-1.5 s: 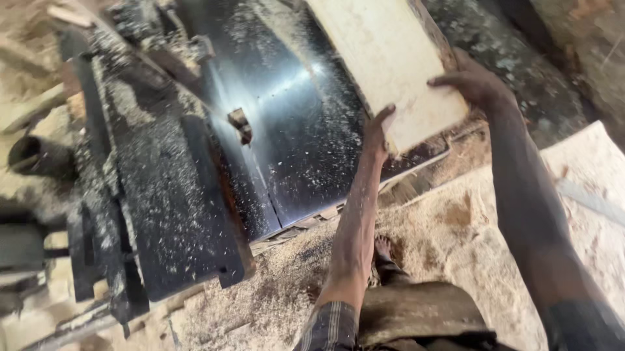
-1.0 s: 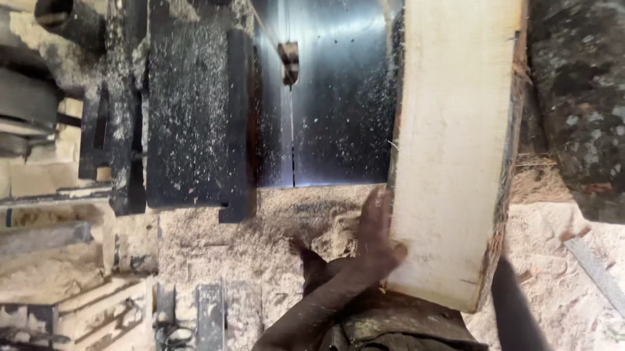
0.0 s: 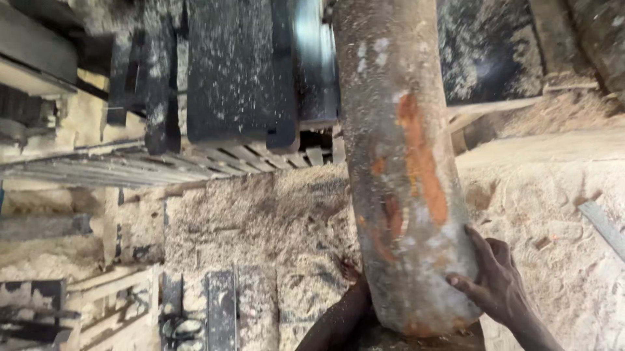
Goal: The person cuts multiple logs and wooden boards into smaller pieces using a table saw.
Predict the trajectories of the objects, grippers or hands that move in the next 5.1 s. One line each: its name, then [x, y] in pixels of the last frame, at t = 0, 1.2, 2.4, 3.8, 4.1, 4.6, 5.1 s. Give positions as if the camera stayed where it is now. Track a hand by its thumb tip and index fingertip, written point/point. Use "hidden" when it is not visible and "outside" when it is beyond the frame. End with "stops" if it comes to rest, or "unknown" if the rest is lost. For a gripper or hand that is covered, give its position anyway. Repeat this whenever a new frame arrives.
thick log with orange bark patch: [402, 161] [377, 105] [372, 58] [365, 31] [364, 23] outside outside
left hand: [390, 221]/[403, 220] [374, 162]/[390, 165] [361, 135]/[380, 140] [355, 101]/[332, 83] [350, 76]/[332, 61] [349, 51]/[325, 48] [347, 22]/[332, 24]
right hand: [453, 274]/[474, 231] [443, 212]/[428, 203] [403, 182]/[435, 136] [408, 104]/[426, 53] [402, 77]/[425, 38] [395, 28]/[418, 6] [390, 4]/outside

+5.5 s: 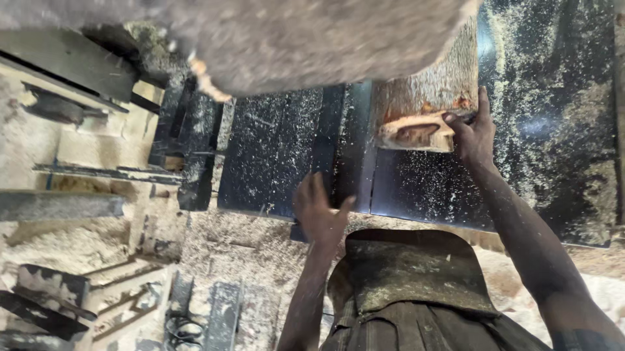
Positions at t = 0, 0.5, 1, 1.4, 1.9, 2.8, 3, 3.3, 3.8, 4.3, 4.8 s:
thick log with orange bark patch: [430, 98] [415, 59] [445, 74] [473, 88] [512, 107] [374, 336] [360, 322] [358, 276] [364, 240] [357, 215] [366, 187]
dark wooden spacer strip: [325, 146] [317, 147] [327, 198] [320, 257] [328, 138] stops
left hand: [354, 203]/[314, 175] [323, 226]/[291, 211] [335, 281]/[311, 267] [319, 347]/[321, 318] [401, 229]/[410, 227] outside outside [320, 324]/[341, 326] [321, 302]/[336, 294] [322, 275]/[323, 216] [327, 254]/[328, 201]
right hand: [451, 116]/[485, 89] [440, 71]/[475, 50] [383, 194]/[385, 173] [324, 322]/[333, 271] [380, 172]/[379, 137] outside/[432, 325] outside/[413, 313] [362, 347]/[414, 284] [371, 314]/[419, 256] [382, 300]/[428, 248] [395, 320]/[433, 265]

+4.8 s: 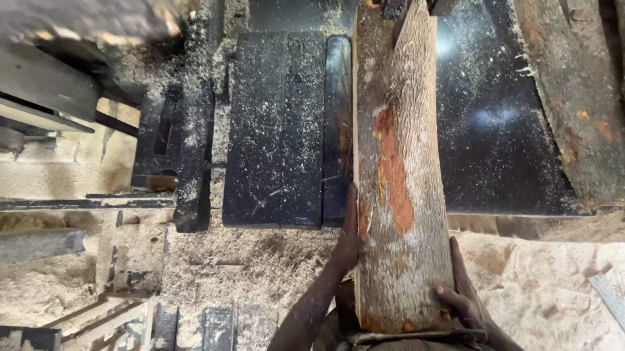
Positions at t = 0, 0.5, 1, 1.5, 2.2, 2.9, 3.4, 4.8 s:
thick log with orange bark patch: [398, 166] [396, 137] [391, 141] [391, 125] [393, 85] [385, 40] [396, 7] [380, 266]
left hand: [368, 236]/[353, 188] [368, 260]/[351, 210] [343, 248]/[348, 219] [339, 231]/[345, 203] [343, 145]/[345, 129] [324, 75]/[312, 72] [304, 185]/[283, 175] outside
right hand: [437, 293]/[456, 239] [436, 254]/[451, 205] [453, 230]/[446, 205] [466, 213]/[451, 195] [454, 122]/[444, 115] [431, 34]/[427, 33] [462, 9]/[482, 0] outside/[384, 287]

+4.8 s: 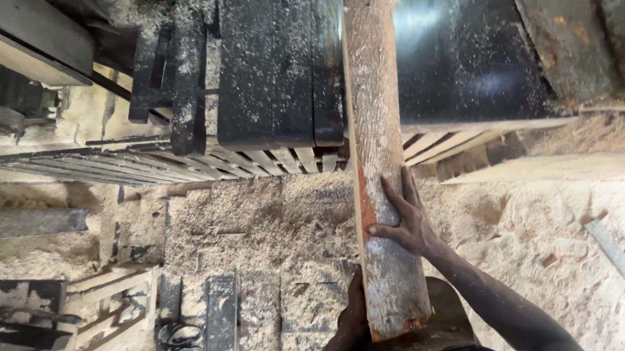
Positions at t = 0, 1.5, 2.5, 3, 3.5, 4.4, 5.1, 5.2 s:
thick log with orange bark patch: [381, 171] [370, 81] [369, 55] [370, 32] [370, 12] outside hidden hidden
bark slab with small orange spots: [566, 49] [566, 49] [566, 49] [566, 49] [566, 49] [518, 51] [403, 179] [398, 178]
left hand: [360, 262]/[393, 263] [342, 167]/[340, 164] [363, 155]/[349, 127] [360, 102]/[348, 82] [356, 46]/[350, 34] [371, 62]/[356, 55] [416, 326]/[387, 282] [412, 320]/[381, 278]
right hand: [372, 234]/[386, 177] [374, 131]/[398, 95] [410, 141]/[403, 128] [407, 95]/[401, 85] [405, 48]/[397, 40] [519, 103]/[553, 83] [409, 304]/[440, 255] [406, 301]/[434, 253]

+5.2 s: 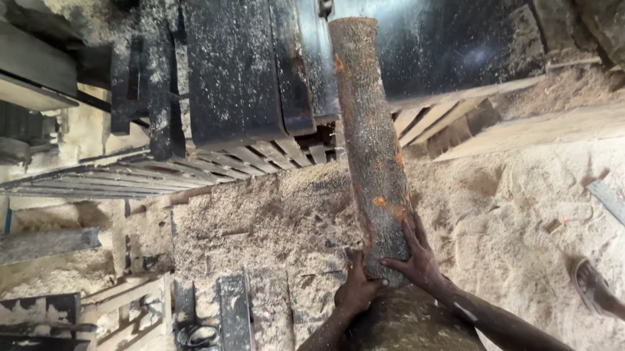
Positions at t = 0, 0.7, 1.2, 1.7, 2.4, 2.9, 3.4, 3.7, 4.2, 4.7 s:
bark slab with small orange spots: [371, 151] [360, 110] [352, 79] [354, 74] [348, 39] [351, 13] [497, 28] stops
bark slab with orange end patches: hidden hidden outside outside outside outside outside outside [374, 142] [360, 116]
left hand: [391, 282]/[361, 247] [372, 212]/[345, 178] [359, 171]/[348, 135] [373, 183]/[350, 141] [364, 121]/[341, 85] [348, 86]/[326, 59] [339, 72]/[319, 55] [347, 107]/[334, 92] [382, 248]/[381, 235] [371, 229]/[351, 204]
right hand: [383, 265]/[406, 216] [367, 198]/[387, 156] [360, 146]/[373, 114] [363, 159]/[378, 127] [360, 90]/[368, 72] [355, 11]/outside outside [393, 95]/[426, 56] [398, 266]/[412, 219] [380, 241]/[396, 197]

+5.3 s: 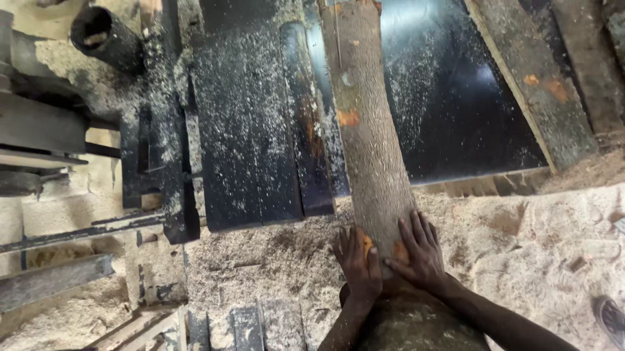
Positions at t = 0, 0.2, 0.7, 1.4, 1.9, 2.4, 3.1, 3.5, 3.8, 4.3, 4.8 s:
bark slab with small orange spots: [532, 78] [532, 78] [532, 78] [462, 132] [357, 231] [343, 133] [332, 46] hidden hidden hidden hidden
bark slab with orange end patches: [368, 137] [368, 138] [357, 63] [353, 68] [353, 68] [353, 68] [446, 83] [391, 256] [356, 273] [344, 181] [330, 76]
left hand: [370, 246]/[357, 225] [363, 205]/[346, 188] [348, 111]/[329, 98] [433, 311]/[396, 256] outside [355, 254]/[349, 245] [367, 170]/[346, 144] outside/[378, 326] outside [356, 308]/[343, 282] [344, 165]/[324, 140]
right hand: [387, 259]/[403, 217] [380, 218]/[394, 176] [363, 130]/[378, 93] [440, 209]/[480, 174] outside/[390, 292] [361, 225]/[373, 181] [436, 152]/[470, 106] outside/[418, 315] outside/[393, 337] [383, 311]/[374, 248] [360, 161]/[363, 114]

